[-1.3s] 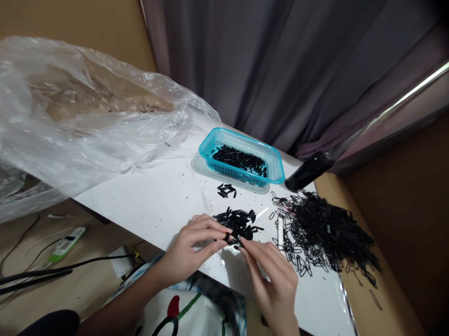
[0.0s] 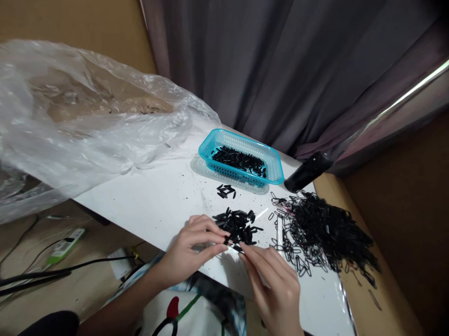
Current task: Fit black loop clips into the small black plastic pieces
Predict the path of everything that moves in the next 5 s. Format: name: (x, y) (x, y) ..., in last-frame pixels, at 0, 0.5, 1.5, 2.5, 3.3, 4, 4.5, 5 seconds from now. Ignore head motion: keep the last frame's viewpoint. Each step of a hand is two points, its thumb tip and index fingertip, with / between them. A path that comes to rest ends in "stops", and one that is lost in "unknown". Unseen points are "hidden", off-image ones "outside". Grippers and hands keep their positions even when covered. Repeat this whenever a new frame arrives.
small black plastic piece: (228, 241) (228, 241) (228, 241) (228, 242) (228, 241) (229, 241) (220, 195) hidden
left hand: (227, 243)/(226, 248) (227, 244)/(227, 247) (228, 245)/(228, 248) (227, 247)/(228, 250) (228, 246)/(228, 249) (228, 244)/(227, 249) (217, 204)/(217, 206) (221, 218)/(222, 218)
right hand: (249, 260)/(238, 250) (251, 260)/(239, 247) (250, 258)/(239, 248) (253, 257)/(243, 247) (250, 261)/(237, 252) (249, 267)/(236, 259) (257, 260)/(251, 250) (255, 259)/(250, 250)

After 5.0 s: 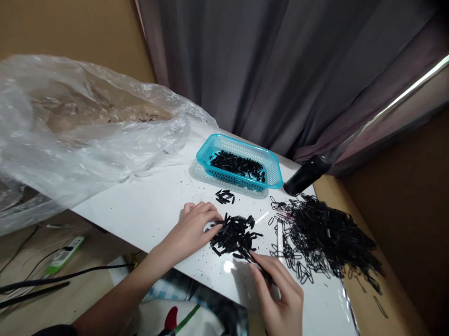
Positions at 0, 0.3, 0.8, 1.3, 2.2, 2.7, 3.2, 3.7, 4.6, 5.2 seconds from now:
black tweezers: (259, 267) (255, 262) (257, 261) (256, 261) (267, 259) (265, 260) (263, 258) (262, 258) (270, 263) (259, 267)
small black plastic piece: hidden (224, 226) (229, 227) (229, 230) (221, 195) hidden hidden hidden hidden hidden
small black plastic piece: hidden hidden hidden hidden hidden hidden (230, 221) (236, 229) (235, 240) (237, 243)
left hand: (220, 225)/(221, 224) (222, 227)/(220, 228) (226, 230)/(229, 225) (230, 234)/(231, 226) (218, 199)/(222, 185) (227, 218)/(225, 222) (227, 221)/(231, 225) (234, 228)/(235, 228) (229, 240)/(226, 253) (232, 244)/(238, 246)
right hand: (255, 268)/(250, 258) (253, 263)/(246, 256) (252, 261)/(246, 253) (252, 263)/(246, 251) (256, 253)/(251, 249) (255, 255)/(248, 249) (252, 253)/(247, 247) (252, 253)/(247, 246) (260, 254)/(254, 249) (252, 262)/(247, 252)

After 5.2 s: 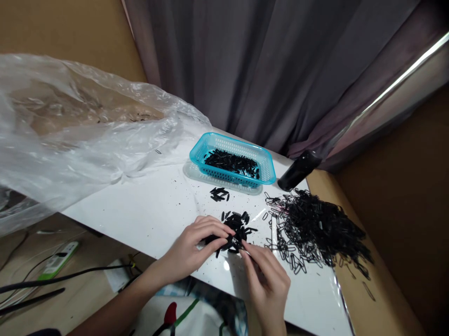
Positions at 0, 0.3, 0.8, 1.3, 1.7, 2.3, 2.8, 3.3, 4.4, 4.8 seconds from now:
left hand: (226, 239)/(231, 241) (225, 239)/(231, 242) (225, 239)/(231, 241) (227, 240)/(232, 243) (229, 243)/(228, 245) (228, 241)/(230, 244) (231, 241)/(230, 247) (225, 239)/(228, 243) (217, 220)/(225, 219) (228, 228)/(227, 224)
right hand: (246, 256)/(240, 247) (245, 255)/(239, 245) (245, 255)/(239, 246) (247, 260)/(236, 250) (246, 258)/(240, 249) (248, 259)/(239, 246) (247, 265)/(237, 252) (249, 259)/(245, 247) (252, 256)/(249, 247) (250, 254)/(246, 244)

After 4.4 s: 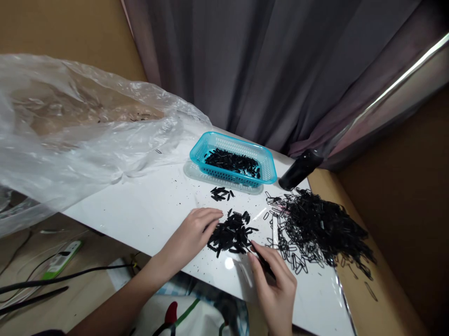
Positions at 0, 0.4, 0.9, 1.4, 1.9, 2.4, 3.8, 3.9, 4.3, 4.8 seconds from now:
black tweezers: (260, 259) (260, 259) (257, 257) (259, 261) (254, 263) (253, 264) (253, 265) (253, 265) (252, 265) (248, 279)
small black plastic piece: hidden (231, 227) (234, 237) (227, 238) (231, 242) (230, 242) (230, 245) (230, 245) (230, 245) (231, 249)
left hand: (217, 220)/(225, 218) (229, 228)/(228, 224) (231, 241)/(231, 232) (220, 239)/(216, 254) (226, 244)/(231, 247) (226, 244)/(233, 248) (223, 247)/(230, 251) (222, 247)/(229, 251) (222, 250)/(230, 252) (224, 254)/(232, 255)
right hand: (253, 256)/(250, 247) (251, 254)/(247, 244) (244, 248)/(238, 247) (247, 255)/(242, 251) (249, 263)/(241, 254) (248, 264)/(239, 253) (249, 265)/(241, 255) (249, 264)/(240, 254) (249, 264)/(240, 256) (241, 275)/(232, 268)

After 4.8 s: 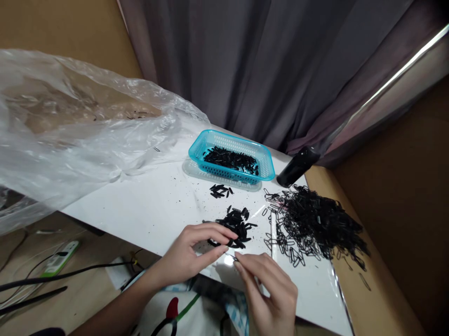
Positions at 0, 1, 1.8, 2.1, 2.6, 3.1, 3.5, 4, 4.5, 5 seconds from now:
black tweezers: (248, 271) (258, 263) (260, 262) (263, 235) (267, 246) (260, 237) (250, 254) (252, 254) (253, 254) (250, 264)
small black plastic piece: hidden hidden hidden hidden (238, 238) (232, 233) (233, 231) (234, 231) stops
left hand: (224, 248)/(232, 248) (217, 213)/(219, 213) (228, 227)/(232, 220) (232, 252)/(245, 229) (231, 243)/(237, 242) (229, 229)/(226, 243) (226, 226)/(222, 241) (228, 232)/(232, 240) (228, 234)/(232, 240) (232, 234)/(234, 243)
right hand: (241, 267)/(232, 261) (252, 264)/(247, 257) (254, 263)/(248, 255) (264, 239)/(258, 231) (254, 235)/(246, 239) (259, 240)/(254, 225) (248, 254)/(239, 244) (250, 257)/(242, 245) (252, 258)/(243, 245) (252, 270)/(240, 252)

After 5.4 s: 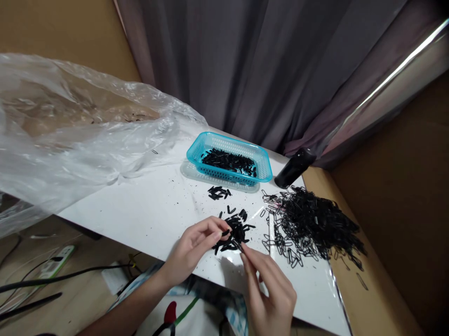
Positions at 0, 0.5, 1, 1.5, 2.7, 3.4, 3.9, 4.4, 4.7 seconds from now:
black tweezers: (249, 260) (247, 259) (245, 260) (249, 260) (258, 257) (262, 259) (258, 255) (259, 257) (243, 244)
left hand: (221, 230)/(220, 243) (226, 237)/(228, 246) (223, 238)/(225, 248) (224, 236)/(222, 252) (222, 216)/(220, 219) (217, 211)/(218, 211) (222, 217)/(216, 219) (222, 222)/(213, 226) (219, 226)/(210, 231)
right hand: (247, 265)/(239, 250) (245, 264)/(236, 248) (247, 263)/(234, 247) (247, 263)/(238, 253) (250, 252)/(246, 240) (253, 252)/(247, 240) (247, 247)/(253, 232) (250, 248)/(245, 237) (235, 242)/(235, 230)

